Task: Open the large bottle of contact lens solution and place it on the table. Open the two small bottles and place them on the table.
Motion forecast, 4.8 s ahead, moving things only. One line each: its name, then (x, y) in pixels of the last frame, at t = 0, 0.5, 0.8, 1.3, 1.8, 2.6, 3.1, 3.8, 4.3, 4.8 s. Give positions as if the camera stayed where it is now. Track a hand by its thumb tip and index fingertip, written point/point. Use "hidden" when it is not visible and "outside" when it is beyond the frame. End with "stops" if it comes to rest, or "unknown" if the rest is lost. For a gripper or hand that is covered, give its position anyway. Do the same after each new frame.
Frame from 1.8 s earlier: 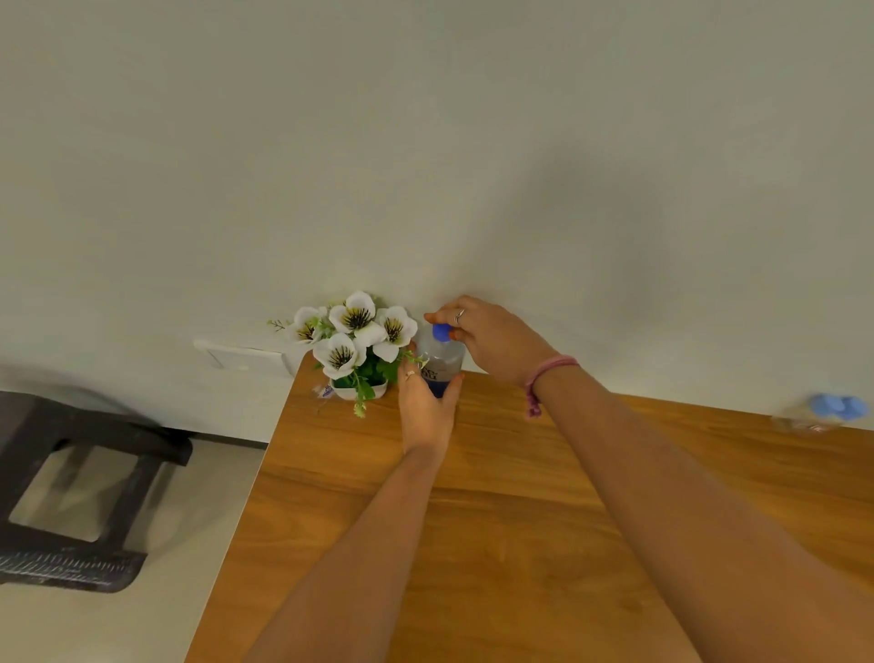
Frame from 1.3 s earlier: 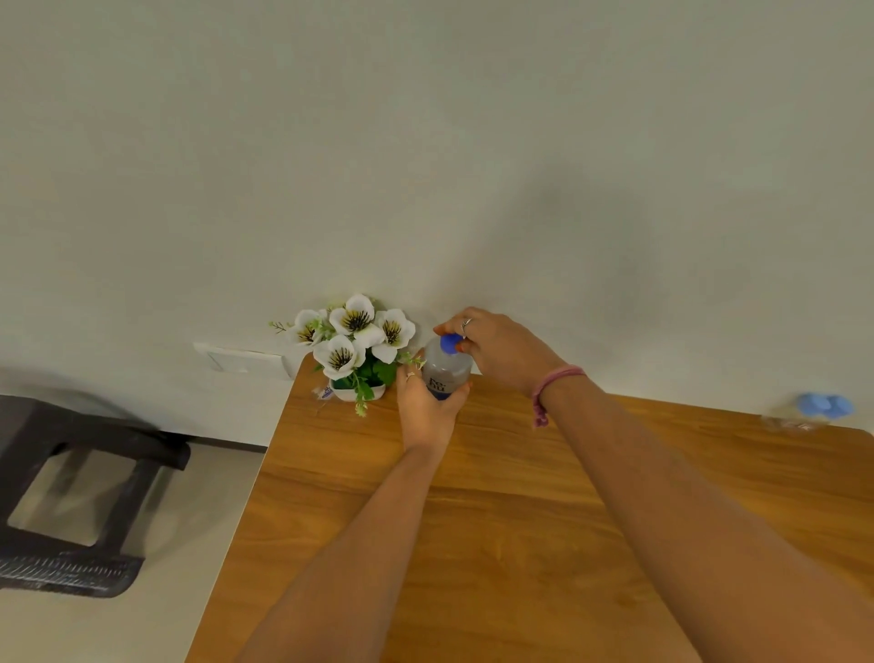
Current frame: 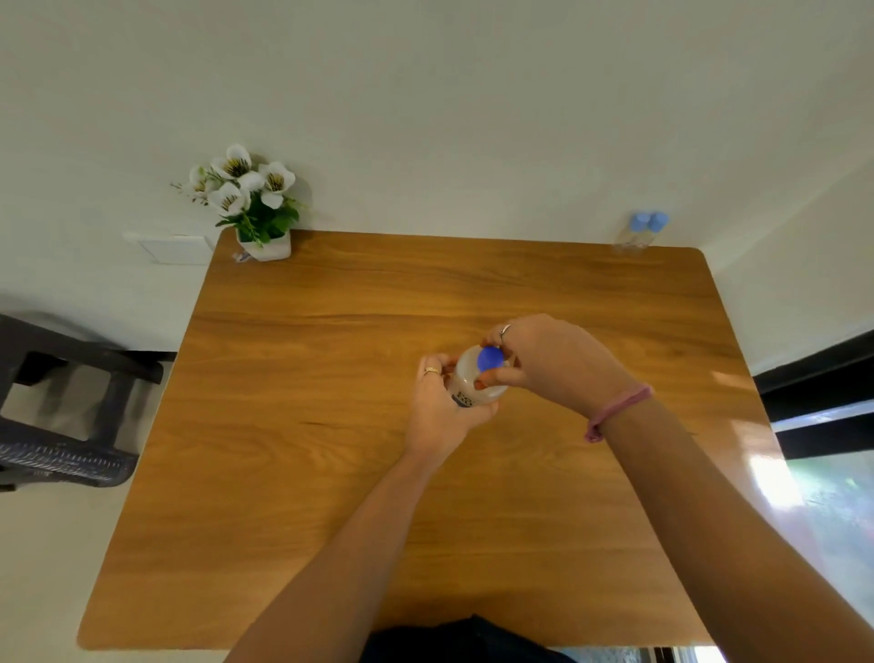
large clear solution bottle: (474, 380) (478, 409) stops
dark blue bottle cap: (490, 360) (501, 394) (500, 393) (493, 389) (489, 387) (535, 401) (516, 422) stops
small clear travel bottle: (628, 239) (628, 239) (628, 239) (628, 239) (628, 239) (628, 239) (628, 239) (628, 239) (628, 240) (558, 248)
small light blue cap: (639, 220) (639, 220) (639, 220) (639, 220) (639, 220) (639, 220) (639, 220) (639, 220) (640, 221) (585, 224)
left hand: (502, 404)/(461, 364) (511, 432)/(467, 393) (510, 431)/(470, 396) (506, 429)/(464, 394) (505, 430)/(461, 393) (454, 451)/(432, 393) (419, 374)/(409, 347) (529, 224)/(535, 200) (546, 218)/(556, 198) (572, 243)/(553, 209)
right hand: (472, 375)/(477, 335) (498, 412)/(489, 372) (492, 399)/(491, 377) (489, 400)/(499, 370) (491, 406)/(500, 366) (530, 415)/(530, 389) (516, 442)/(514, 409) (657, 232)/(667, 219) (636, 221)/(651, 212) (590, 213)/(592, 210)

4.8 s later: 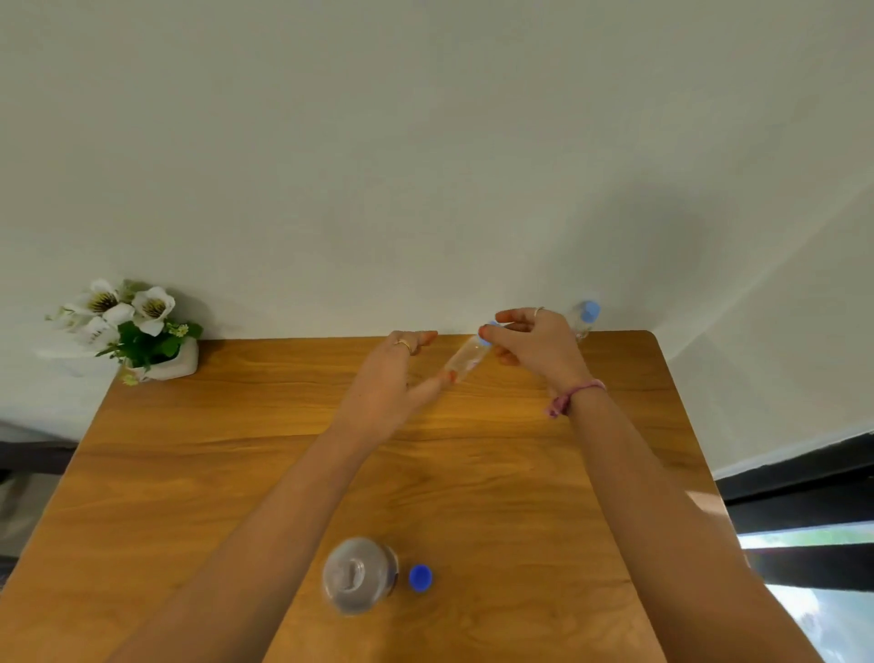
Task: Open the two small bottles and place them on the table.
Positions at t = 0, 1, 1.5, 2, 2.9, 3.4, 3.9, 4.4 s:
small clear travel bottle: (467, 358) (138, 517) (94, 588) (86, 635) outside outside stops
small light blue cap: (488, 335) (125, 495) (78, 570) (114, 593) outside (360, 662) stops
left hand: (453, 372)/(436, 329) (114, 554)/(126, 477) (95, 621)/(110, 543) (103, 661)/(83, 609) outside/(282, 640) outside/(314, 622) (269, 659)/(286, 601) (362, 433)/(367, 408)
right hand: (482, 328)/(492, 320) (69, 544)/(127, 464) (14, 624)/(65, 539) (56, 642)/(113, 560) outside/(356, 648) outside/(366, 633) outside/(395, 623) (511, 522)/(509, 496)

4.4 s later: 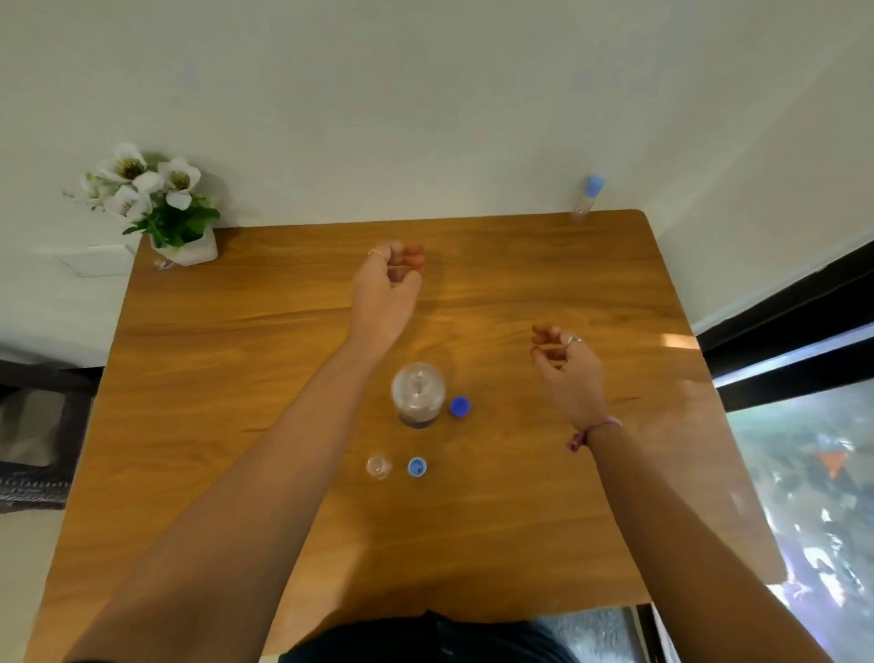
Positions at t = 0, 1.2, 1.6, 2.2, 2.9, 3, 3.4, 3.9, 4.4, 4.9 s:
small clear travel bottle: (583, 208) (487, 194) (410, 225) (323, 278) (339, 336) (361, 335) (456, 414) (458, 468) stops
small light blue cap: (593, 185) (528, 149) (439, 171) (318, 236) (319, 314) (360, 294) (518, 390) (502, 464) (492, 465) (490, 465)
left hand: (412, 276)/(416, 252) (520, 193)/(493, 158) (425, 233)/(399, 206) (312, 310)/(303, 265) (341, 373)/(340, 332) (359, 383)/(346, 345) (470, 444)/(451, 428) (469, 477)/(445, 451) (468, 477)/(440, 448) (403, 492)/(370, 464)
right hand: (535, 351)/(533, 332) (516, 148)/(516, 152) (421, 167)/(426, 171) (306, 275)/(260, 211) (324, 329)/(310, 298) (368, 313)/(346, 277) (505, 405)/(517, 376) (500, 474)/(501, 447) (490, 479)/(489, 442) (487, 433)/(488, 395)

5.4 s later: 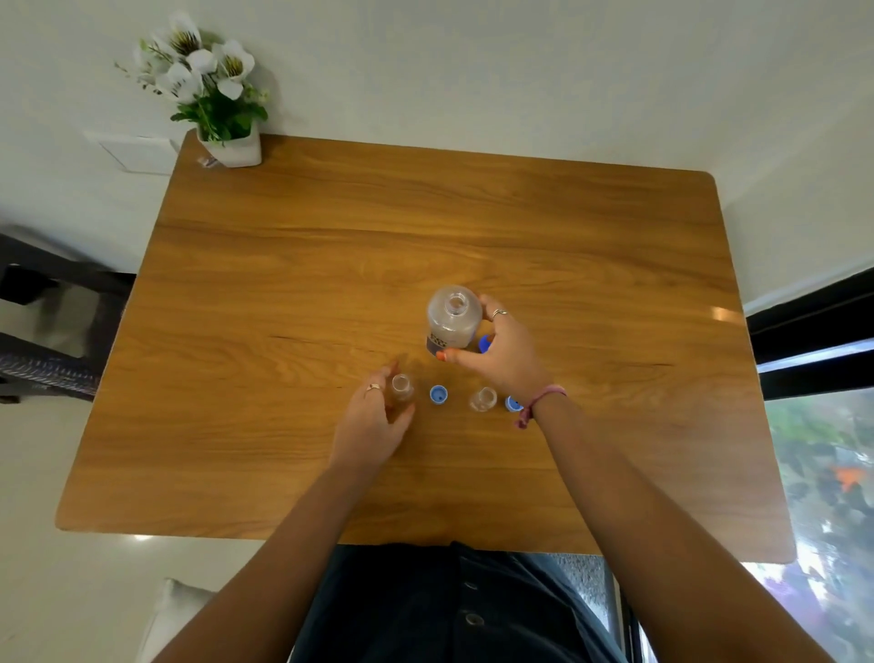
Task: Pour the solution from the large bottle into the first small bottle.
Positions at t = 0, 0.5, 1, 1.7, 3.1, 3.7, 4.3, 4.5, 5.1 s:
large clear solution bottle: (453, 321) (458, 307) (591, 94) outside outside outside outside outside outside
small clear travel bottle: (400, 390) (401, 330) (499, 64) outside outside outside outside outside outside
left hand: (413, 402)/(392, 362) (416, 349)/(406, 317) (510, 120)/(475, 70) outside outside outside outside outside outside
right hand: (438, 353)/(469, 296) (436, 331)/(475, 287) (554, 136)/(621, 27) outside outside outside outside outside outside

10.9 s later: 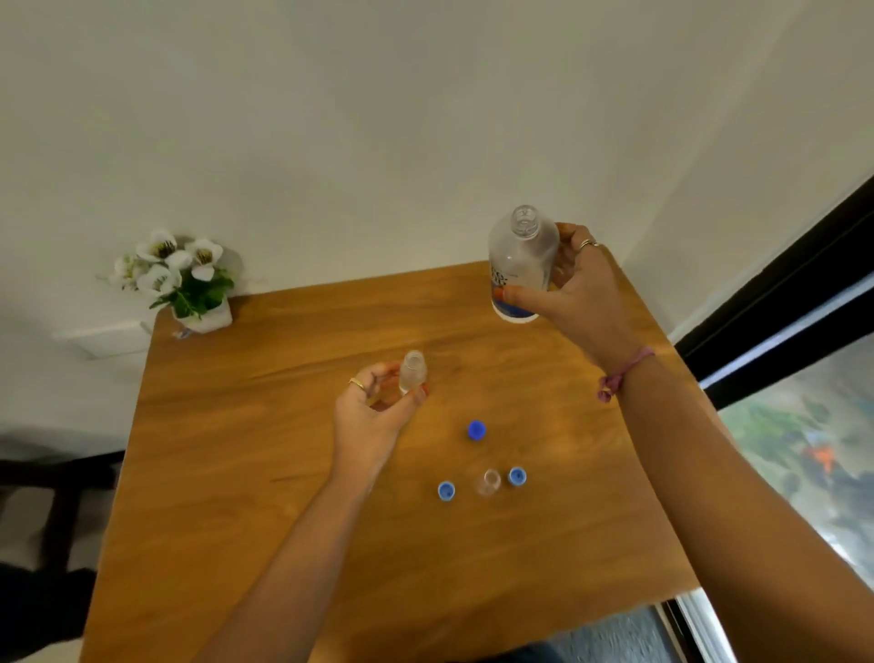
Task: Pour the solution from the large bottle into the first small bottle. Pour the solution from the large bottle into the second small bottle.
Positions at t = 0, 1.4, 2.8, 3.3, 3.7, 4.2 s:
large clear solution bottle: (522, 265) (498, 343) (594, 270) (674, 100) (708, 24) outside
small clear travel bottle: (412, 373) (410, 487) (467, 481) hidden hidden hidden
small clear travel bottle: (489, 483) (489, 483) (548, 314) (639, 133) (673, 71) (673, 51)
left hand: (429, 388)/(408, 365) (430, 510)/(414, 477) (560, 333)/(537, 301) (641, 148)/(601, 119) (667, 86)/(627, 53) (664, 68)/(629, 30)
right hand: (498, 294)/(536, 234) (474, 364)/(510, 321) (575, 293)/(605, 241) (646, 158)/(675, 54) (679, 90)/outside (690, 46)/outside

